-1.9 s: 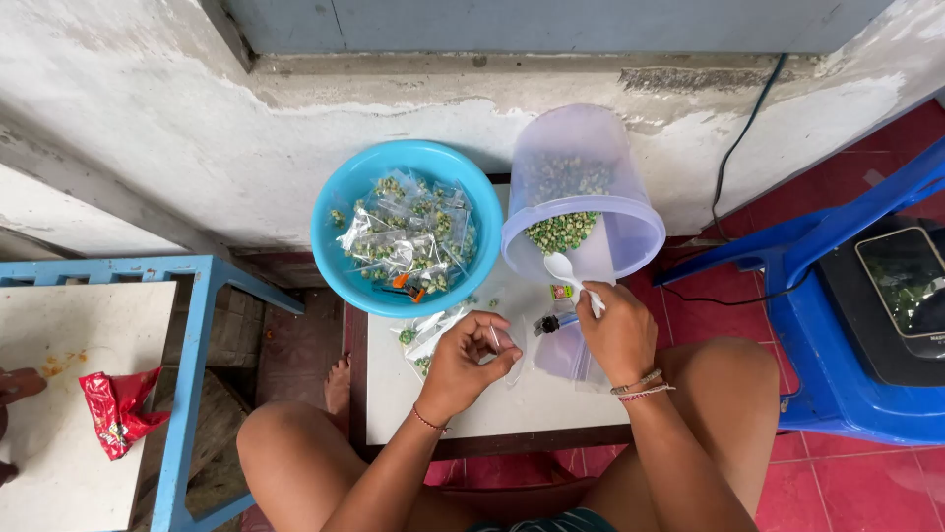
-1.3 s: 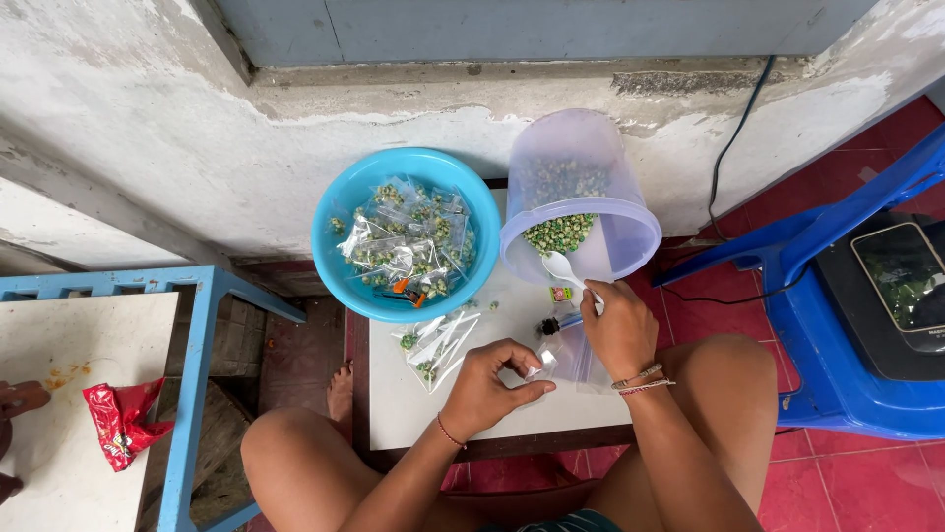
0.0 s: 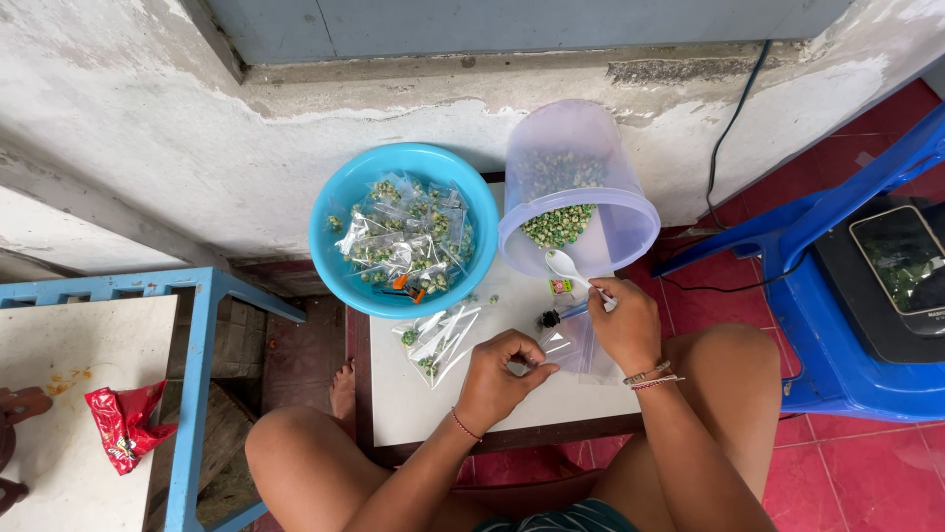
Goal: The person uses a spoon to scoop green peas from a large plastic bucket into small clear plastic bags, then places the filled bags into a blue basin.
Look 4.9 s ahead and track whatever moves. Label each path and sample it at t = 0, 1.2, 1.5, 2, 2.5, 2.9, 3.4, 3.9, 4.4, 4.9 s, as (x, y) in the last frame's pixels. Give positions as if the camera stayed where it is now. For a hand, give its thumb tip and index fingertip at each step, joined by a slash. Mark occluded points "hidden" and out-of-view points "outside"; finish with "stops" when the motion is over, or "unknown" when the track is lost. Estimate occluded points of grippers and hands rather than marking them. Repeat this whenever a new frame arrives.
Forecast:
white plastic spoon: (574, 275) (605, 312) (597, 332) (588, 331) (577, 322) (586, 279) (582, 258) (568, 245) (568, 250) (592, 285)
small clear plastic bag: (549, 355) (542, 335) (540, 336) (543, 341) (541, 340) (545, 345) (550, 343) (549, 342) (545, 335) (541, 332)
left hand: (554, 367)/(541, 361) (545, 349)/(528, 343) (543, 348)/(528, 340) (542, 352)/(533, 345) (544, 352)/(530, 343) (542, 357)/(537, 354) (542, 358)/(538, 348) (539, 353)/(533, 352) (538, 350)/(529, 347) (534, 347)/(523, 347)
right hand: (593, 291)/(591, 283) (633, 331)/(623, 319) (627, 347)/(617, 337) (615, 348)/(614, 342) (614, 341)/(618, 360) (607, 295)/(606, 289) (606, 271)/(603, 263) (589, 262)/(587, 251) (589, 268)/(585, 259) (617, 302)/(609, 290)

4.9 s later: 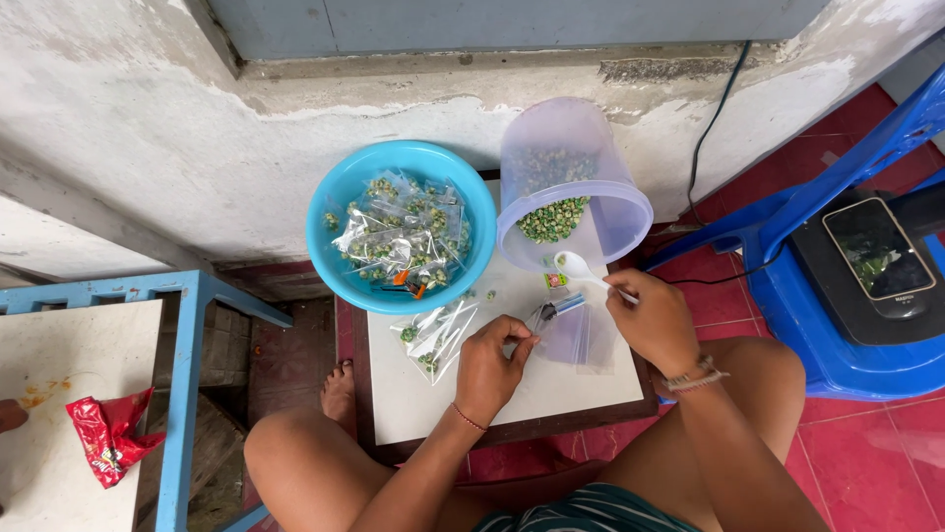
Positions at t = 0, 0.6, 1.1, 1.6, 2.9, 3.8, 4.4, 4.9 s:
white plastic spoon: (589, 276) (596, 321) (604, 280) (569, 242) (576, 248) (594, 316) (578, 272) (565, 263)
right hand: (614, 293)/(606, 281) (626, 338)/(616, 328) (631, 300)/(625, 288) (585, 260)/(585, 252) (594, 264)/(591, 255) (625, 335)/(614, 324) (602, 286)/(599, 282) (589, 275)/(586, 270)

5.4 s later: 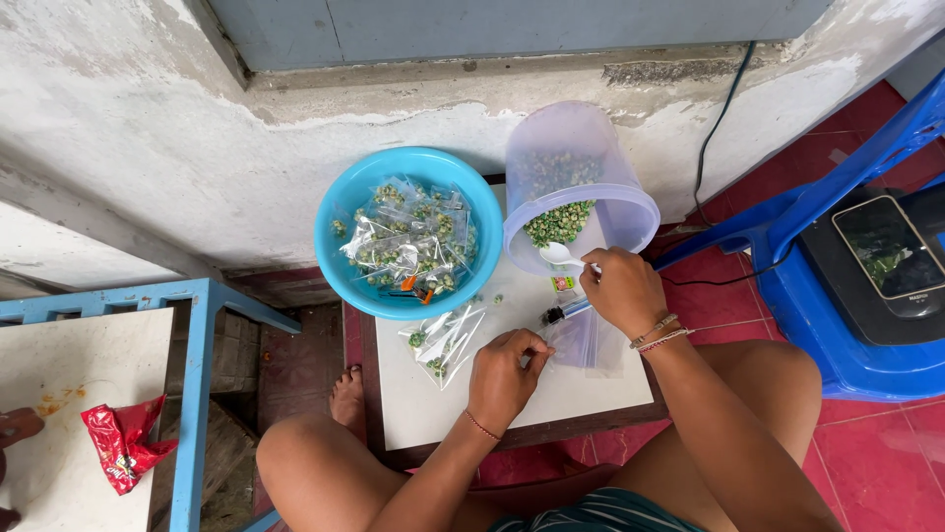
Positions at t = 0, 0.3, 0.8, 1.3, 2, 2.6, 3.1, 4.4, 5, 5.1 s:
white plastic spoon: (569, 259) (565, 256) (580, 267) (606, 321) (600, 296) (571, 257) (572, 263) (611, 308) (619, 322) (617, 322)
small clear plastic bag: (554, 340) (555, 339) (553, 332) (548, 330) (547, 332) (552, 336) (550, 334) (538, 335) (522, 341) (523, 339)
left hand: (546, 350)/(541, 353) (548, 349)/(543, 352) (543, 344)/(536, 349) (539, 343)/(532, 347) (539, 343)/(533, 348) (543, 346)/(537, 350) (542, 345)/(537, 349) (533, 337)/(525, 316) (506, 339)/(511, 317) (511, 342)/(510, 324)
right hand: (591, 271)/(587, 264) (587, 270)/(582, 261) (599, 282)/(593, 273) (637, 334)/(627, 323) (629, 316)/(621, 304) (592, 270)/(589, 264) (593, 277)/(589, 269) (643, 329)/(629, 319) (645, 339)/(631, 326) (644, 340)/(630, 329)

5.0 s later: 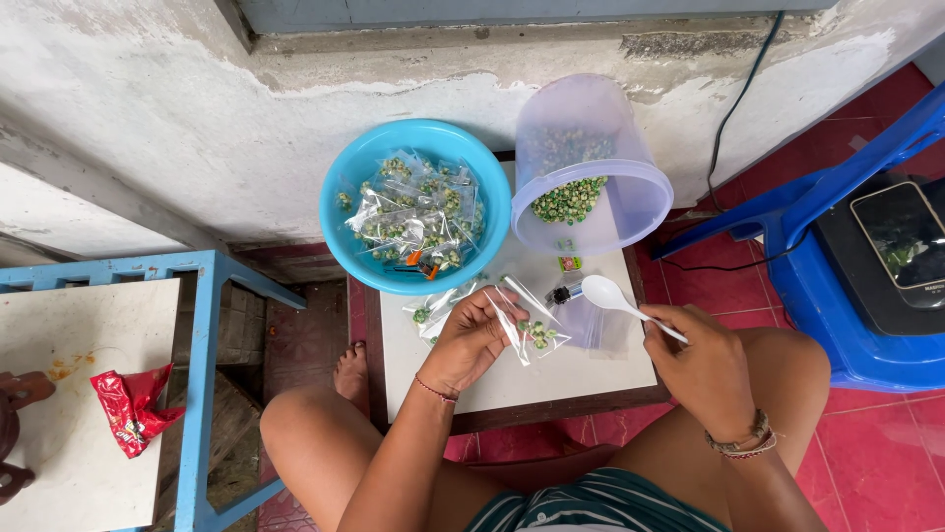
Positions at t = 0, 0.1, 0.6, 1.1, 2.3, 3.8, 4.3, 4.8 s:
white plastic spoon: (628, 306) (626, 306) (626, 312) (619, 310) (630, 308) (605, 278) (572, 245) (578, 237)
small clear plastic bag: (529, 322) (529, 320) (455, 322) stops
small clear plastic bag: hidden hidden hidden hidden (581, 326) (543, 333) (537, 327) (547, 323)
left hand: (512, 320)/(518, 297) (518, 322)/(517, 305) (432, 335)/(426, 329) (427, 338)/(424, 329) (563, 329)/(567, 328) (545, 330)/(534, 301) (549, 325)/(528, 299) (559, 333)/(537, 315)
right hand: (654, 324)/(640, 310) (653, 324)/(639, 313) (653, 334)/(641, 314) (647, 333)/(637, 316) (642, 328)/(640, 314) (625, 299)/(621, 285) (594, 261)/(588, 252) (599, 251)/(594, 242)

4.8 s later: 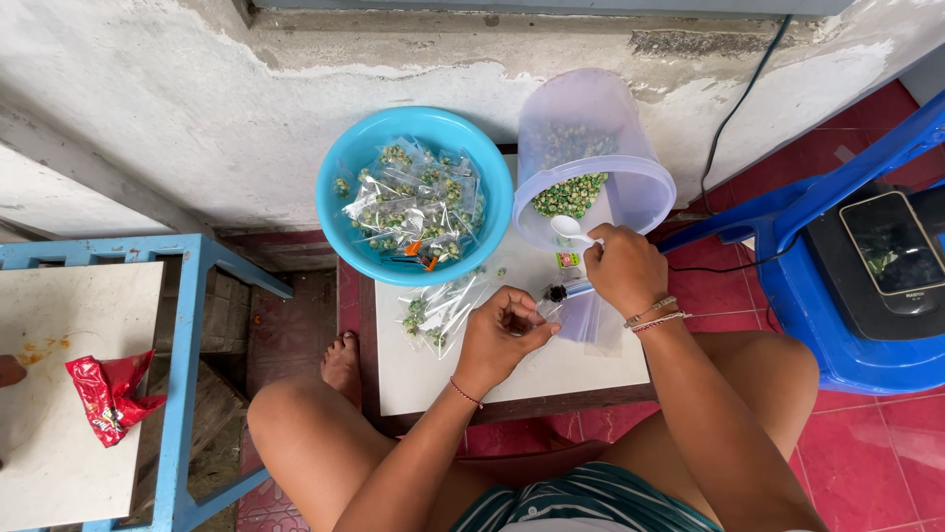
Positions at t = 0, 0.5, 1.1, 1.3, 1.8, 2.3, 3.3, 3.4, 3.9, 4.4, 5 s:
white plastic spoon: (577, 233) (582, 223) (577, 224) (574, 227) (585, 230) (593, 223) (589, 237) (591, 241) (593, 304) stops
small clear plastic bag: (545, 319) (545, 334) (549, 323) (549, 322) (541, 308) (541, 308) (539, 306) (539, 306) (540, 305) (541, 303) (532, 296)
single green pea: hidden hidden hidden hidden hidden hidden (563, 221) (566, 225) (569, 287) (557, 296) (512, 371)
left hand: (556, 329)/(535, 311) (557, 330)/(544, 326) (546, 326)/(526, 322) (545, 325)/(529, 318) (531, 309)/(542, 298) (532, 309)/(538, 305) (528, 305)/(541, 296) (529, 305)/(539, 296) (531, 310)/(534, 301) (531, 309)/(537, 303) (525, 304)/(530, 296)
right hand: (598, 249)/(592, 240) (602, 241)/(598, 228) (598, 243)/(591, 231) (596, 245)/(589, 233) (608, 250)/(601, 236) (617, 246)/(609, 231) (611, 255)/(603, 244) (616, 259)/(607, 248) (623, 321)/(606, 306) (628, 321)/(614, 311) (618, 321)/(617, 307)

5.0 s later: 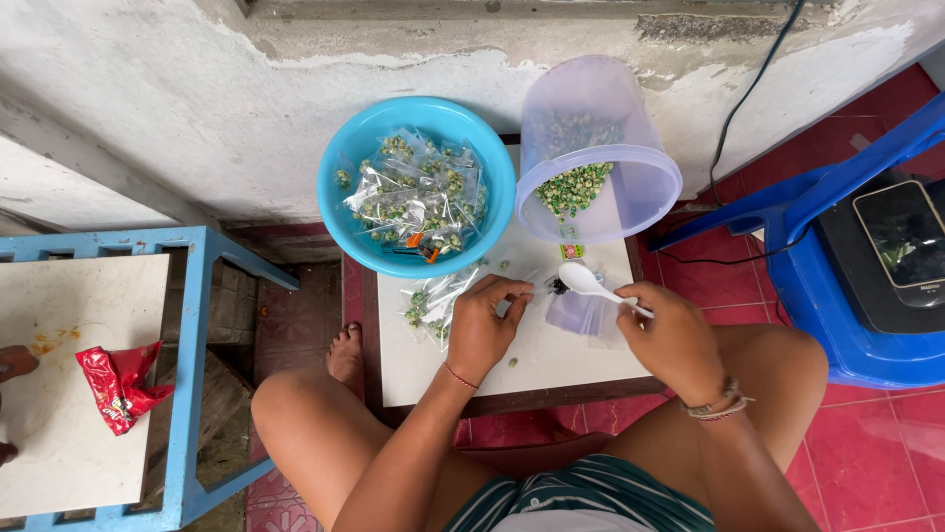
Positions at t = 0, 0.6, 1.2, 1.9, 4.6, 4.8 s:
white plastic spoon: (600, 290) (521, 342) (611, 245) (632, 231) (585, 234) (585, 234)
small clear plastic bag: (533, 287) (529, 280) (545, 298) (549, 290) (559, 305) (565, 307)
single green pea: (512, 362) (531, 329) (553, 288) hidden hidden hidden
left hand: (526, 295)/(531, 287) (519, 291)/(517, 285) (536, 302)/(538, 304) (538, 302)/(540, 297) (546, 318)/(554, 311) (547, 319)/(555, 312)
right hand: (620, 311)/(619, 298) (513, 369)/(526, 366) (565, 296)/(595, 297) (631, 266)/(628, 285) (791, 379)/(779, 367) (757, 376)/(746, 361)

